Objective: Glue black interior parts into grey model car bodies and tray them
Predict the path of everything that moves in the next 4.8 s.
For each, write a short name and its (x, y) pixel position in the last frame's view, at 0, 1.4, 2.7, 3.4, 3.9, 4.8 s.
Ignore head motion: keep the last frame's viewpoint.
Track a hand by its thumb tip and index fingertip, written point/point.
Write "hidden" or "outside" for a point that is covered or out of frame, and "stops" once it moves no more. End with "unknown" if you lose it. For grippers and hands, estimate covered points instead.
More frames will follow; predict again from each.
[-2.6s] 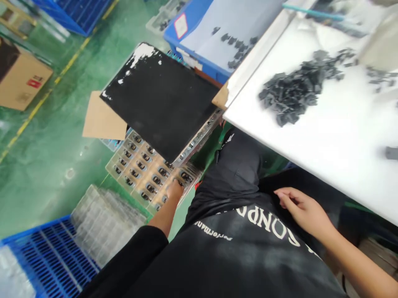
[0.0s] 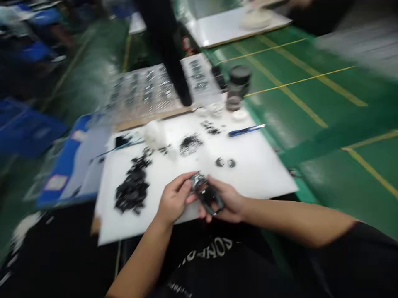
grey model car body: (207, 195) (202, 200) (208, 198) (206, 196) (204, 203) (200, 187)
left hand: (190, 181)/(194, 176) (195, 186)/(193, 183) (185, 182)/(189, 178) (183, 182)/(186, 177) (192, 193)/(195, 189) (190, 197)/(188, 192)
right hand: (205, 176)/(187, 194) (201, 180)/(192, 209) (203, 177)/(189, 199) (204, 176)/(188, 195) (199, 183)/(194, 211) (204, 175)/(199, 175)

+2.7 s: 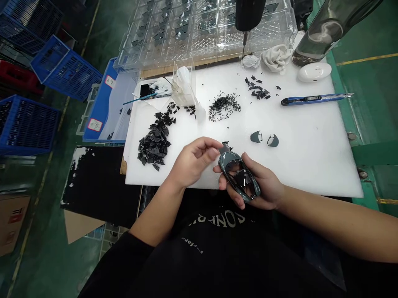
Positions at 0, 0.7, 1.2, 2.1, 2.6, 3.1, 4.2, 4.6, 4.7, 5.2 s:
grey model car body: (239, 176) (238, 174) (236, 182) (233, 162) (232, 166) (233, 172) (228, 189) stops
left hand: (218, 150)/(220, 148) (213, 151)/(217, 145) (223, 166)/(226, 162) (218, 170)/(221, 164) (219, 166)/(216, 160) (213, 173)/(211, 171) (208, 206)/(207, 178) (222, 213)/(208, 183) (221, 213)/(207, 184) (220, 212)/(205, 189)
right hand: (238, 152)/(218, 171) (240, 150)/(217, 167) (235, 157)/(220, 186) (244, 149)/(234, 147) (239, 155)/(235, 163) (231, 177)/(232, 165) (226, 210)/(226, 179) stops

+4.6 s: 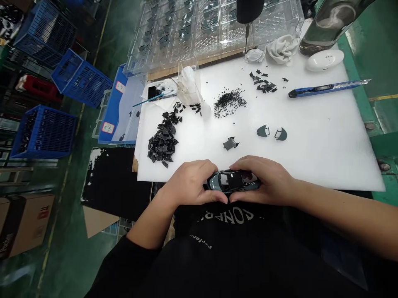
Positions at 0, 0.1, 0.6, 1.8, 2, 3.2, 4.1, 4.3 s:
grey model car body: (233, 181) (233, 182) (234, 183) (234, 181) (233, 181) (259, 163) (261, 165) (260, 166)
left hand: (230, 205)/(215, 178) (230, 206)/(214, 180) (228, 204)/(212, 184) (216, 178)/(219, 179) (216, 177)/(219, 178) (251, 187)/(236, 166) (247, 172)/(251, 174) (247, 174)/(251, 173)
right hand: (231, 201)/(232, 173) (231, 202)/(232, 174) (231, 204)/(232, 174) (230, 201)/(229, 171) (230, 201)/(228, 171) (267, 127)/(251, 142) (262, 133)/(249, 150) (261, 132)/(248, 152)

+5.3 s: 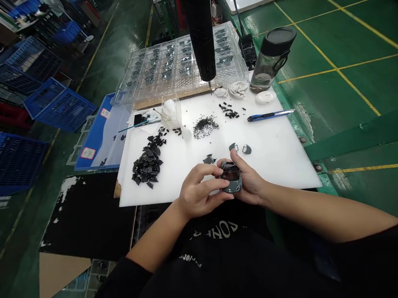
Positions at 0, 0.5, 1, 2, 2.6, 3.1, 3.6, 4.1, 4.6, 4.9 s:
left hand: (232, 196)/(227, 183) (224, 187)/(224, 193) (224, 184)/(224, 194) (225, 187)/(222, 192) (224, 183)/(223, 190) (222, 185)/(221, 194) (226, 182)/(225, 183) (222, 185)/(221, 194) (221, 184)/(221, 195) (229, 182)/(226, 180)

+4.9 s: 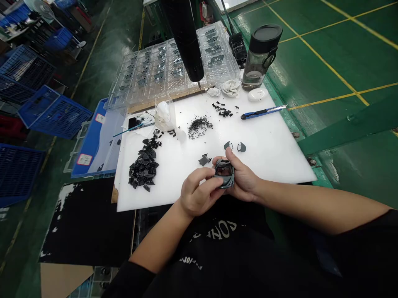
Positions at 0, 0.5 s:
left hand: (223, 180)/(220, 179) (217, 187)/(222, 186)

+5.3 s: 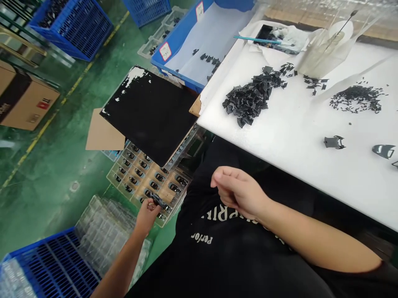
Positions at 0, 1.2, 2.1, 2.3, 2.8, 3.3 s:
grey model car body: (159, 201) (380, 176) (381, 160) (392, 165) outside outside
left hand: (170, 206)/(167, 204) (387, 146)/(363, 150) (383, 168)/(345, 160) (391, 175)/(358, 167) outside/(384, 180) (389, 196)/(367, 188)
right hand: (214, 173)/(215, 185) (380, 148)/(350, 165) outside/(371, 145) outside/(379, 143) outside/(380, 147) outside/(386, 148)

